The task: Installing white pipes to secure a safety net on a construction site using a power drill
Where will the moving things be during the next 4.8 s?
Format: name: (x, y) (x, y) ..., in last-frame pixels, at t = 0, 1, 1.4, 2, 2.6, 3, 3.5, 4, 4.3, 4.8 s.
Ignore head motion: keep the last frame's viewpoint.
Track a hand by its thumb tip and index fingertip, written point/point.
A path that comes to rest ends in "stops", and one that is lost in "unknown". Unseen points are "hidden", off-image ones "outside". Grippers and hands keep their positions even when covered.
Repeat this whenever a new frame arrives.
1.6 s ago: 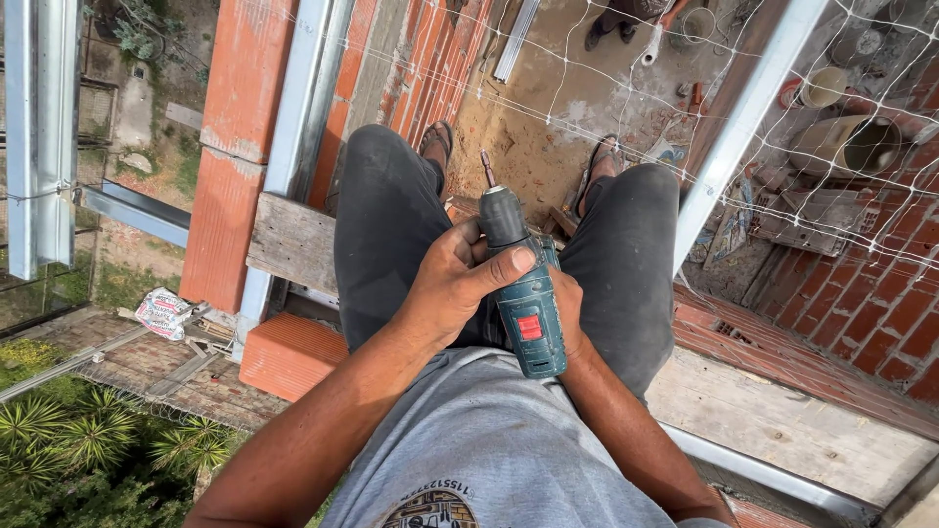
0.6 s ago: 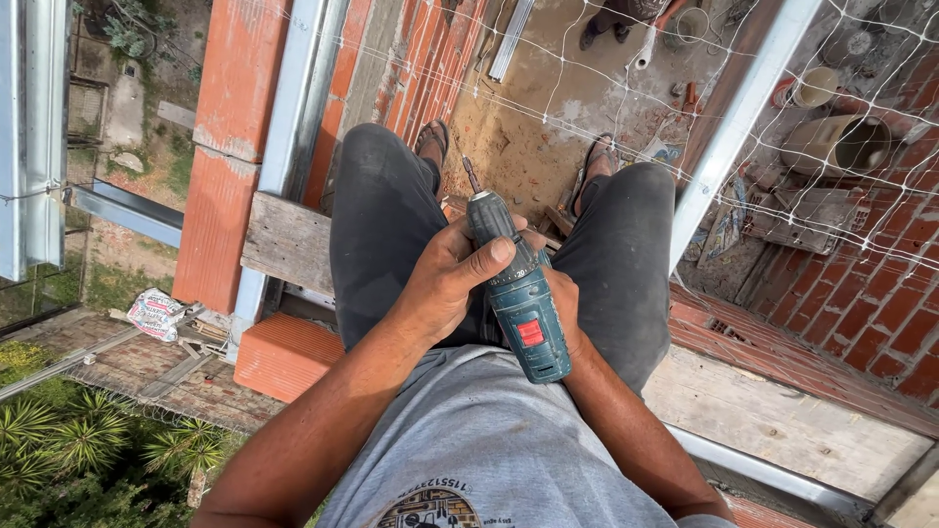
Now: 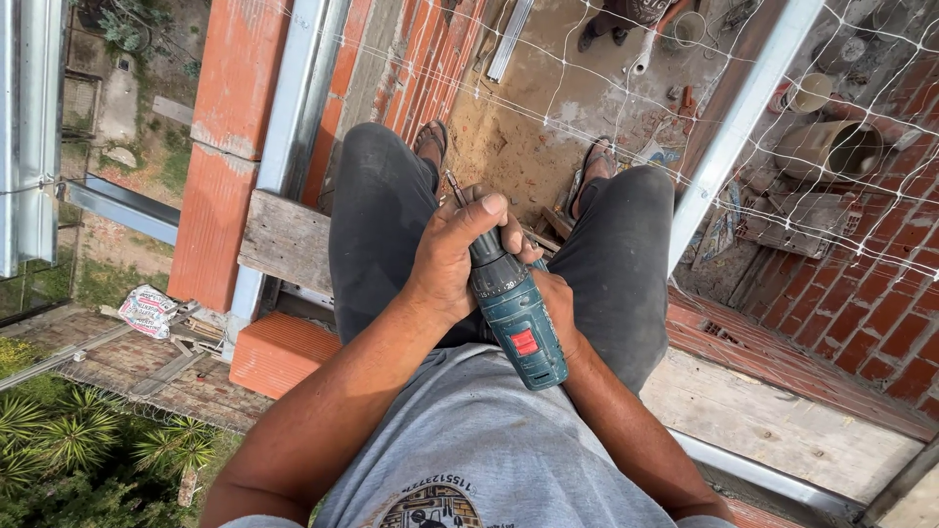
left hand: (502, 202)/(501, 219) (514, 210)/(505, 224) (516, 214)/(506, 230) (509, 210)/(504, 219) (488, 200)/(517, 197) (485, 207)/(540, 184) (513, 244)/(521, 203) (508, 293)/(540, 228) (479, 274)/(536, 206) (497, 314)/(553, 273)
right hand: (509, 302)/(517, 304) (509, 308)/(519, 308) (507, 306)/(514, 301) (511, 305)/(518, 305) (497, 289)/(511, 275) (491, 284)/(509, 267) (507, 295)/(517, 269) (526, 288)/(522, 287) (507, 302)/(520, 274) (468, 293)/(490, 266)

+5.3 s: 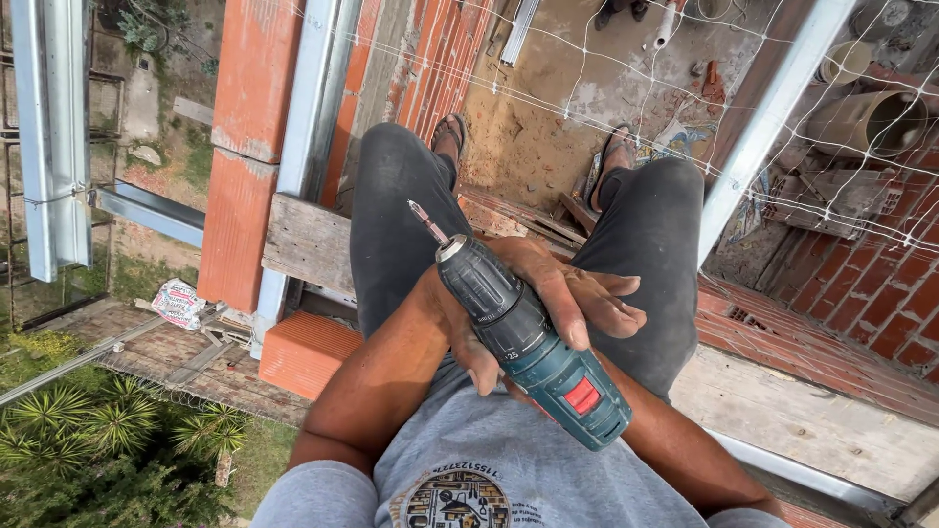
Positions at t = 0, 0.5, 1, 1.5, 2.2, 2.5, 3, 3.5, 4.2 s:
teal cordless drill: (534, 343) (526, 322) (529, 342) (526, 348) (518, 310) (516, 315) (530, 315) (537, 316) (542, 311)
left hand: (475, 373)/(585, 308) (492, 351)/(568, 299) (483, 394)/(573, 331) (491, 396)/(583, 345) (533, 305)/(560, 249) (499, 323)/(550, 291) (488, 320)/(568, 277) (479, 314)/(570, 296) (497, 313)/(583, 292)
right hand: (485, 279)/(507, 254) (536, 261)/(552, 244) (485, 269)/(506, 252) (483, 286)/(506, 271) (513, 300)/(510, 263) (513, 310)/(514, 268) (526, 297)/(524, 271) (597, 318)/(605, 293) (517, 395)/(497, 360)

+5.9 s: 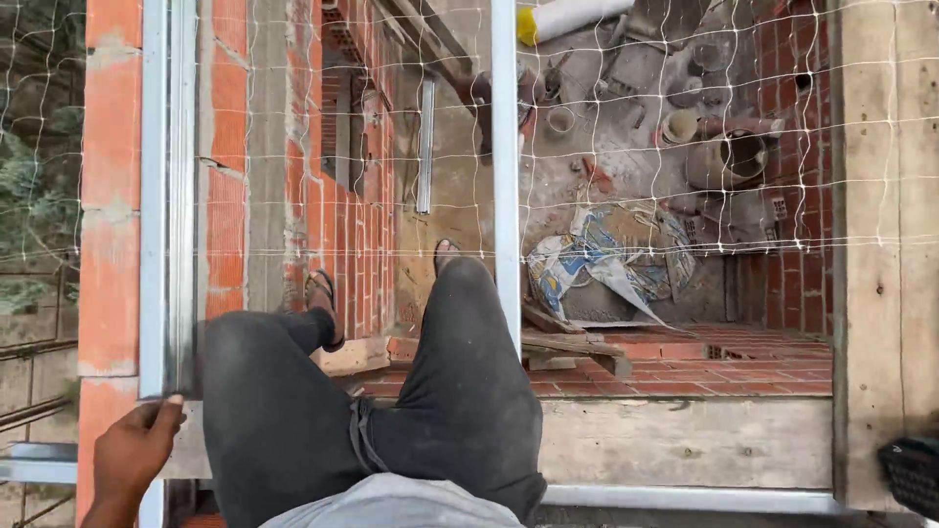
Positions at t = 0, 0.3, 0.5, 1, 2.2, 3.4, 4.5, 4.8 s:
white safety net: (477, 125) (477, 125) (477, 125) (477, 125) (477, 125) (473, 74) (444, 63) (409, 72)
left hand: (177, 392)/(179, 404) (212, 348)/(211, 355) (217, 330)/(213, 331) (178, 348)/(181, 340) (344, 287)/(333, 264) (574, 128)/(550, 101) (396, 231)/(389, 208) (364, 268)/(366, 269)

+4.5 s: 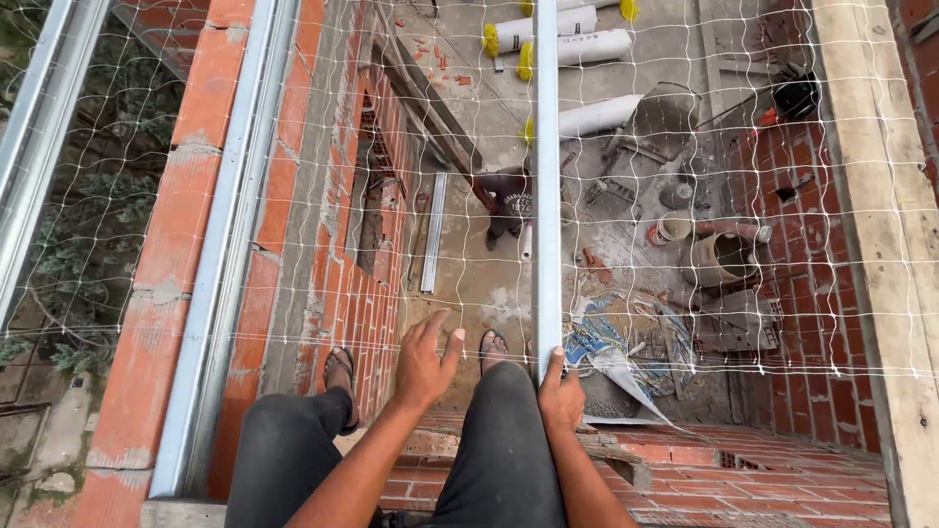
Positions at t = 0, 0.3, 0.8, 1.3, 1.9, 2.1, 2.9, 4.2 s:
white safety net: (514, 191) (479, 194) (472, 194) (472, 196) (454, 199) (444, 203) (451, 212) (530, 260)
left hand: (459, 334)/(450, 310) (417, 366)/(414, 366) (438, 366)/(413, 383) (438, 366)/(420, 377) (422, 353)/(419, 374) (411, 353)/(415, 360) (393, 346)/(417, 369) (542, 363)/(539, 357)

